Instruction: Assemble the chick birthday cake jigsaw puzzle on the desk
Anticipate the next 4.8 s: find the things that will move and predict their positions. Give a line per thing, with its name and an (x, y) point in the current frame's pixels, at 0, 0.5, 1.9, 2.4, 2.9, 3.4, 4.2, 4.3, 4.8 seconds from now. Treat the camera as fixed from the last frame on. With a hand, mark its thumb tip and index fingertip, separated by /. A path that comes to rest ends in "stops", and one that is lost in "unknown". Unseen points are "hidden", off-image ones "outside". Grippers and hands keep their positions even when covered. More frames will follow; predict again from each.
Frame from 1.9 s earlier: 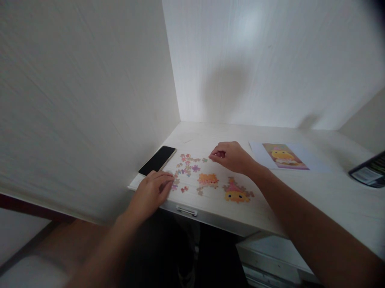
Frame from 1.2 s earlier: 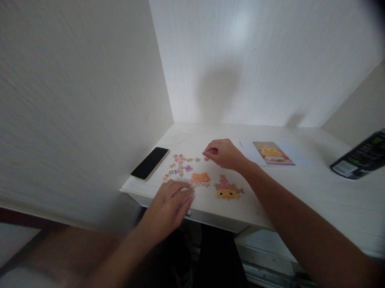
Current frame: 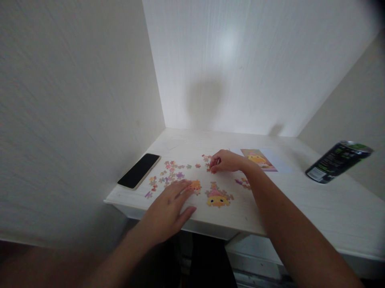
tan and cream puzzle piece: (247, 186) (247, 186) (247, 186) (247, 186) (246, 187) (245, 197) (171, 198) (169, 194) (173, 188)
left hand: (192, 209)/(196, 191) (194, 213)/(196, 194) (192, 208)/(194, 197) (192, 208)/(195, 197) (191, 202)/(191, 193) (181, 208)/(186, 198) (169, 203)/(173, 197) (169, 199)/(171, 193) (170, 196)/(175, 190)
right hand: (214, 171)/(211, 170) (217, 171)/(214, 170) (245, 183)/(243, 177) (248, 187)/(246, 181) (250, 187)/(249, 185) (249, 198)/(249, 196) (176, 197)/(175, 194) (175, 195)/(175, 191) (175, 188)/(179, 185)

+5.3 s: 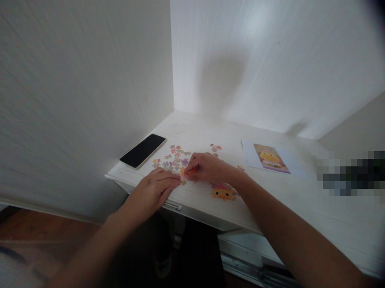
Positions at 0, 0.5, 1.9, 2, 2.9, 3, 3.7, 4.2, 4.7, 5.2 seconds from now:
pink and tan puzzle piece: (217, 160) (217, 160) (217, 160) (217, 160) (217, 160) (217, 160) (217, 158) (213, 161) (189, 173) (186, 179)
left hand: (177, 187)/(184, 186) (178, 192)/(184, 190) (175, 206)/(184, 194) (176, 206)/(184, 194) (150, 184)/(151, 181) (150, 184)/(149, 182) (138, 191)/(138, 179) (169, 200)/(177, 194) (182, 196)/(189, 184) (182, 196)/(189, 183)
right hand: (190, 177)/(185, 176) (188, 177)/(185, 176) (187, 174)/(184, 170) (187, 174)/(184, 171) (232, 132)/(227, 125) (235, 131)/(231, 125) (218, 155)/(215, 151) (217, 158)/(210, 157) (192, 174)/(191, 172) (190, 179)/(190, 178)

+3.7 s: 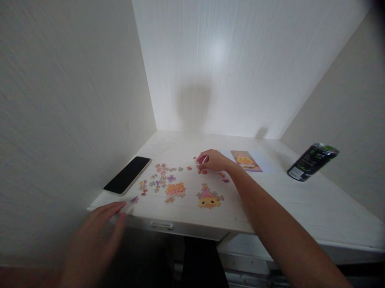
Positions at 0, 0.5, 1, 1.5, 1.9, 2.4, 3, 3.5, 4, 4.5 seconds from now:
pink and tan puzzle piece: (200, 170) (197, 173) (175, 189) (173, 195) (173, 196) (175, 197) (176, 196) (176, 196) (176, 196) hidden
purple puzzle piece: (171, 178) (171, 178) (171, 178) (171, 178) (171, 178) (171, 178) (171, 178) (171, 179) (171, 182) (166, 195)
left hand: (126, 217)/(125, 205) (158, 219)/(165, 211) (170, 213)/(176, 200) (171, 213)/(177, 198) (171, 213)/(177, 199) (171, 212)/(177, 198) (171, 214)/(179, 200) (171, 213)/(179, 200) (162, 204)/(164, 194) (163, 208)/(169, 202)
right hand: (201, 167)/(199, 163) (200, 170)/(194, 170) (178, 189)/(177, 187) (177, 194)/(177, 194) (177, 196)/(174, 198) (177, 196)/(175, 197) (184, 169)/(181, 170) (173, 180)/(168, 178) (172, 183)/(169, 179) (170, 194)/(165, 191)

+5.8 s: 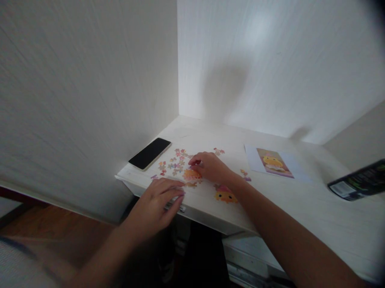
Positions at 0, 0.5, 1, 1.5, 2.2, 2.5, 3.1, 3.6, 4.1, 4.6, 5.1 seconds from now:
purple puzzle piece: (191, 166) (203, 162) (203, 179) (203, 176) (203, 179) (204, 179) (201, 185) stops
left hand: (181, 200)/(187, 194) (192, 197)/(199, 184) (192, 190)/(199, 177) (196, 195)/(200, 179) (195, 193)/(200, 177) (183, 190)/(187, 180) (155, 188)/(158, 181) (167, 178)/(172, 173) (170, 172)/(176, 169) (174, 168)/(183, 162) (177, 166)/(183, 166)
right hand: (194, 167)/(189, 166) (204, 161)/(199, 159) (204, 179)/(202, 177) (206, 175)/(207, 173) (204, 177)/(203, 175) (204, 175)/(198, 169) (198, 183)/(198, 172) (199, 184)/(199, 172) (201, 180)/(199, 169) (202, 184)/(198, 167) (202, 183)/(197, 168)

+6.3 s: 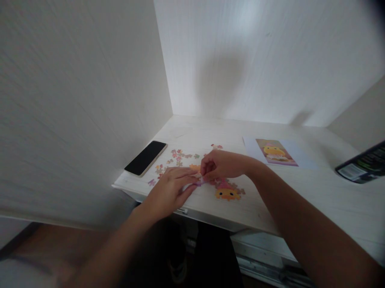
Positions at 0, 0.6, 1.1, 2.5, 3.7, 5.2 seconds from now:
lilac edge puzzle piece: (152, 182) (152, 182) (152, 182) (152, 182) (152, 182) (180, 190)
left hand: (196, 188)/(203, 184) (195, 187)/(199, 186) (192, 190)/(199, 187) (179, 192)/(184, 188) (197, 195)/(203, 187) (175, 196)/(178, 184)
right hand: (207, 180)/(206, 179) (204, 184)/(207, 181) (203, 180)/(210, 180) (227, 149)/(223, 149) (205, 175)/(201, 177) (217, 150)/(221, 153)

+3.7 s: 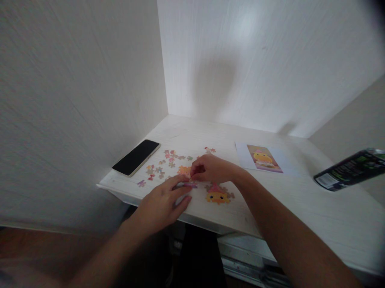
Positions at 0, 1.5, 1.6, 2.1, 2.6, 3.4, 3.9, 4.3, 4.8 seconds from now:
lilac edge puzzle piece: (141, 183) (171, 192) (170, 194) (174, 190) (175, 185) (159, 190) stops
left hand: (188, 199)/(195, 190) (165, 198)/(170, 186) (167, 197)/(172, 187) (173, 192)/(175, 192) (172, 187)/(176, 188) (141, 182)/(144, 178) (147, 179)/(149, 174) (142, 181)/(147, 176) (138, 187)/(149, 183)
right hand: (197, 178)/(193, 180) (210, 153)/(214, 157) (210, 154)/(213, 157) (189, 186)/(186, 179) (194, 179)/(187, 177) (217, 137)/(216, 138) (237, 127)/(235, 137) (239, 129)/(238, 138) (233, 133)/(233, 142)

